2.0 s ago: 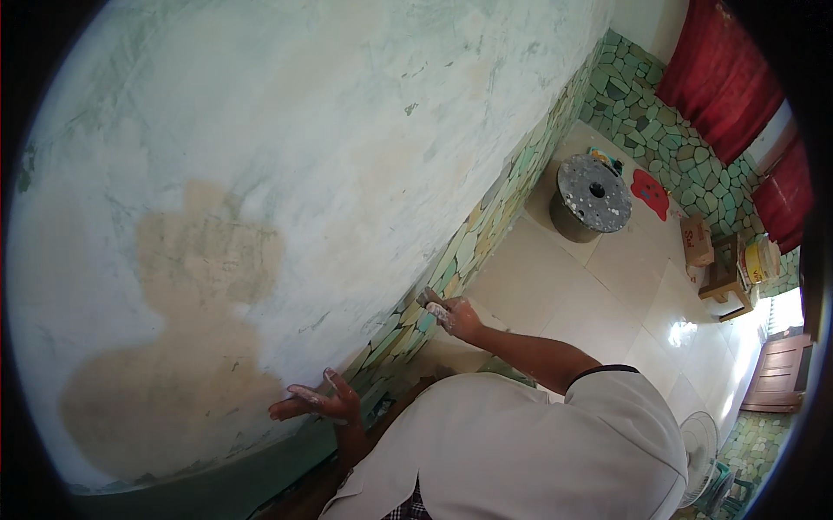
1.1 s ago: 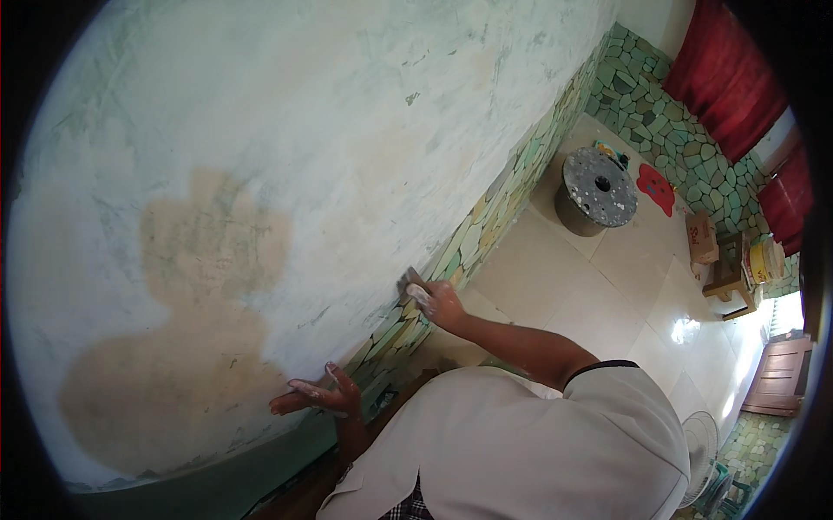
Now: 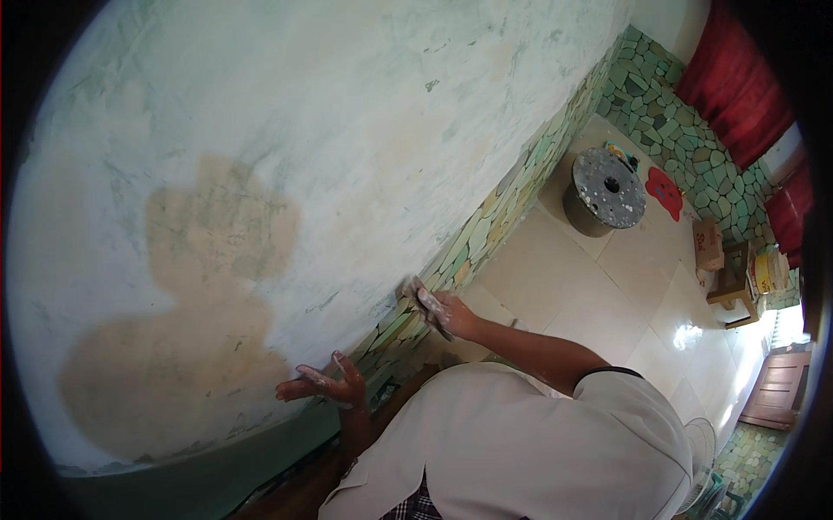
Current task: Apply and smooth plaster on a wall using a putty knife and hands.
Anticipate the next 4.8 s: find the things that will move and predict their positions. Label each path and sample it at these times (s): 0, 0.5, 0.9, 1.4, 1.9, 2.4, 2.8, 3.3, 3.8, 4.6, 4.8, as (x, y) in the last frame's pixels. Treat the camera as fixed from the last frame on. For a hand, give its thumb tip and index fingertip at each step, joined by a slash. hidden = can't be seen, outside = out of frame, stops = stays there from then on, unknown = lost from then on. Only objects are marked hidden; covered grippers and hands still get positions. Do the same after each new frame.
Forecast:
metal putty knife with dark handle: (422, 295) (427, 289) (418, 293) (404, 300) (382, 293) (432, 239) (437, 229) (468, 198) (466, 203) (477, 193) (483, 209)
right hand: (423, 290)/(428, 317) (418, 299)/(432, 312) (407, 305)/(409, 295) (392, 309)/(404, 315) (369, 307)/(381, 316) (420, 250)/(431, 273) (429, 236)/(440, 261) (460, 208)/(471, 227) (460, 215)/(461, 212) (472, 201)/(475, 210) (477, 213)/(487, 230)

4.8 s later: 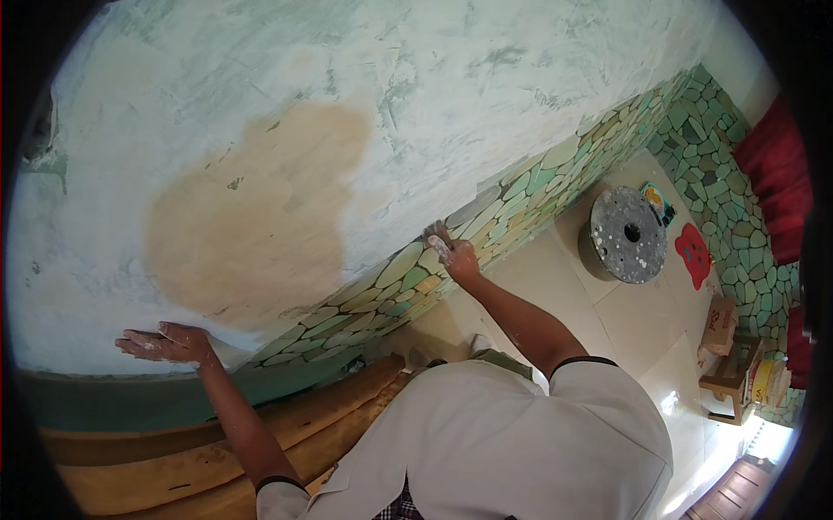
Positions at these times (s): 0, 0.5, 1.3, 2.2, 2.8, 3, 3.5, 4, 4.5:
metal putty knife with dark handle: (441, 235) (436, 238) (425, 250) (389, 269) (364, 270) (345, 259) (330, 257) (312, 247) (292, 231)
right hand: (430, 239)/(443, 256) (422, 243)/(437, 257) (415, 260)/(421, 258) (388, 278)/(382, 271) (356, 278)/(362, 281) (338, 273)/(345, 280) (318, 261)/(332, 278) (301, 256)/(307, 269) (281, 236)/(298, 259)

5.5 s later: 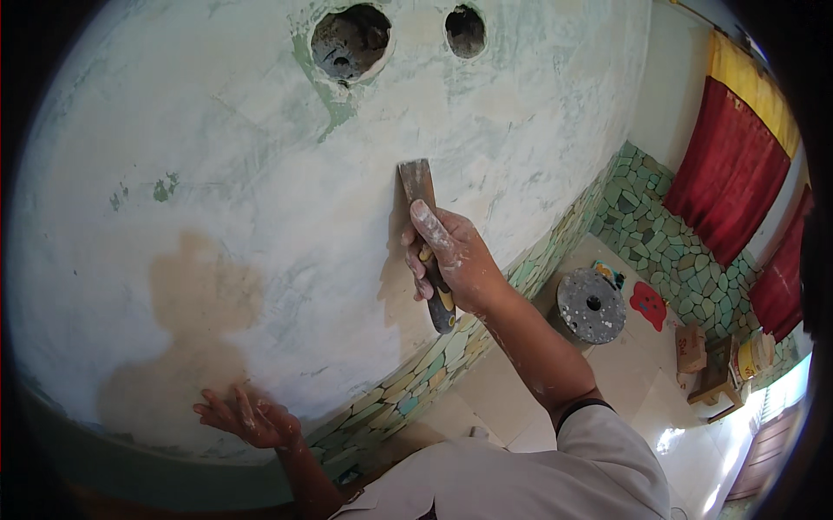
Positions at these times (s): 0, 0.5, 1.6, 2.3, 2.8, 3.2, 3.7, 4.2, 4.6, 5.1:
metal putty knife with dark handle: (423, 212) (473, 232) outside outside outside outside outside outside (402, 2) (428, 26)
left hand: (257, 404)/(232, 383) (259, 409)/(244, 388) (272, 412)/(257, 394) (274, 410)/(265, 395) (276, 411)/(271, 398) stops
right hand: (419, 204)/(413, 246) (475, 224)/(484, 187) outside (348, 5)/outside outside outside outside (386, 9)/outside (396, 18)/outside (428, 42)/outside

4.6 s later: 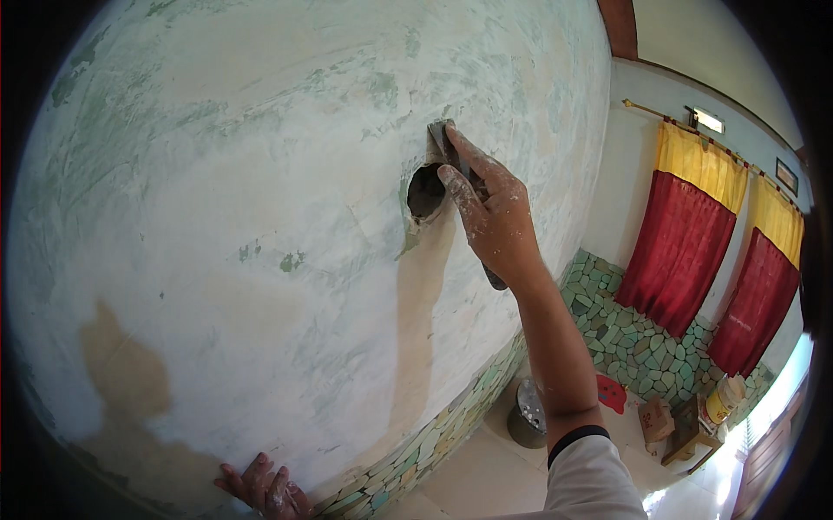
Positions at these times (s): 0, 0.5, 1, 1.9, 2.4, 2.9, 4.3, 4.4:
metal putty knife with dark handle: (454, 161) (465, 182) (479, 226) (389, 270) (360, 262) (372, 240) (428, 134) (443, 134)
right hand: (450, 175)/(454, 134) (465, 196)/(465, 159) (471, 236)/(476, 201) (397, 295)/(390, 235) (367, 290)/(355, 221) (377, 263)/(370, 197) (422, 145)/(430, 105) (437, 145)/(444, 108)

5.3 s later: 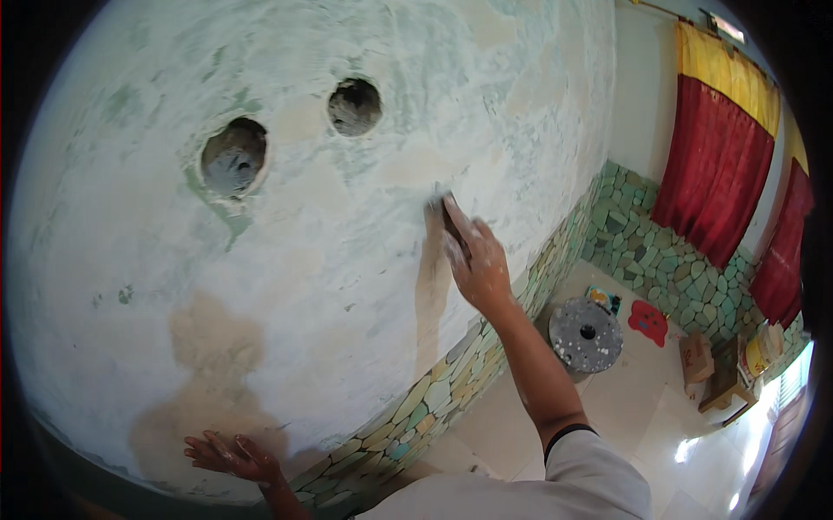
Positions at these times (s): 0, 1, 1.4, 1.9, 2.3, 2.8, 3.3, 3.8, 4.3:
metal putty knife with dark handle: (450, 229) (486, 415) (490, 390) (453, 330) (436, 293) (437, 262) (439, 219) (438, 156) (434, 60)
left hand: (236, 436)/(204, 428) (254, 429)/(213, 436) (266, 431)/(227, 437) (271, 433)/(234, 437) (280, 431)/(238, 437) unknown
right hand: (450, 237)/(457, 201) (486, 431)/(483, 410) (490, 408)/(490, 383) (461, 356)/(460, 329) (445, 322)/(444, 291) (447, 291)/(447, 256) (447, 257)/(448, 219) (448, 196)/(447, 159) (441, 98)/(440, 63)

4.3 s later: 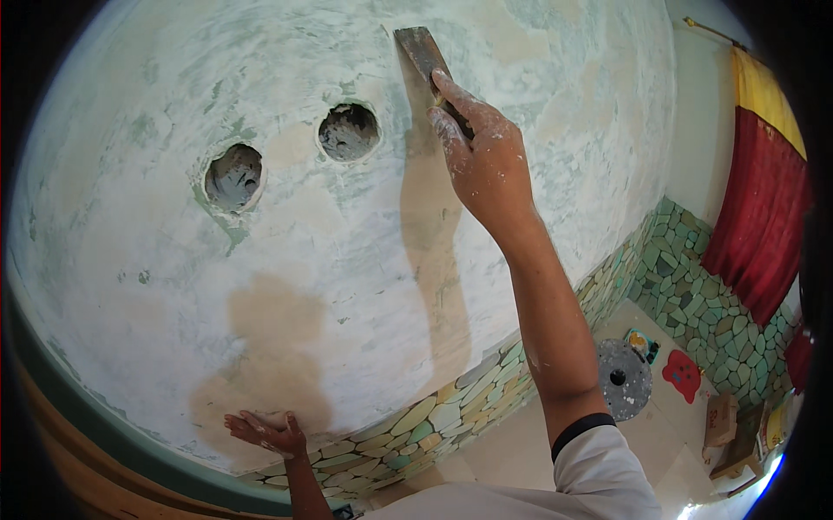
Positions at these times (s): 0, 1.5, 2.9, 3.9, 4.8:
metal putty knife with dark handle: (435, 81) (343, 446) (326, 435) stops
right hand: (442, 121)/(443, 84) (339, 450)/(342, 454) (323, 439)/(326, 448) stops

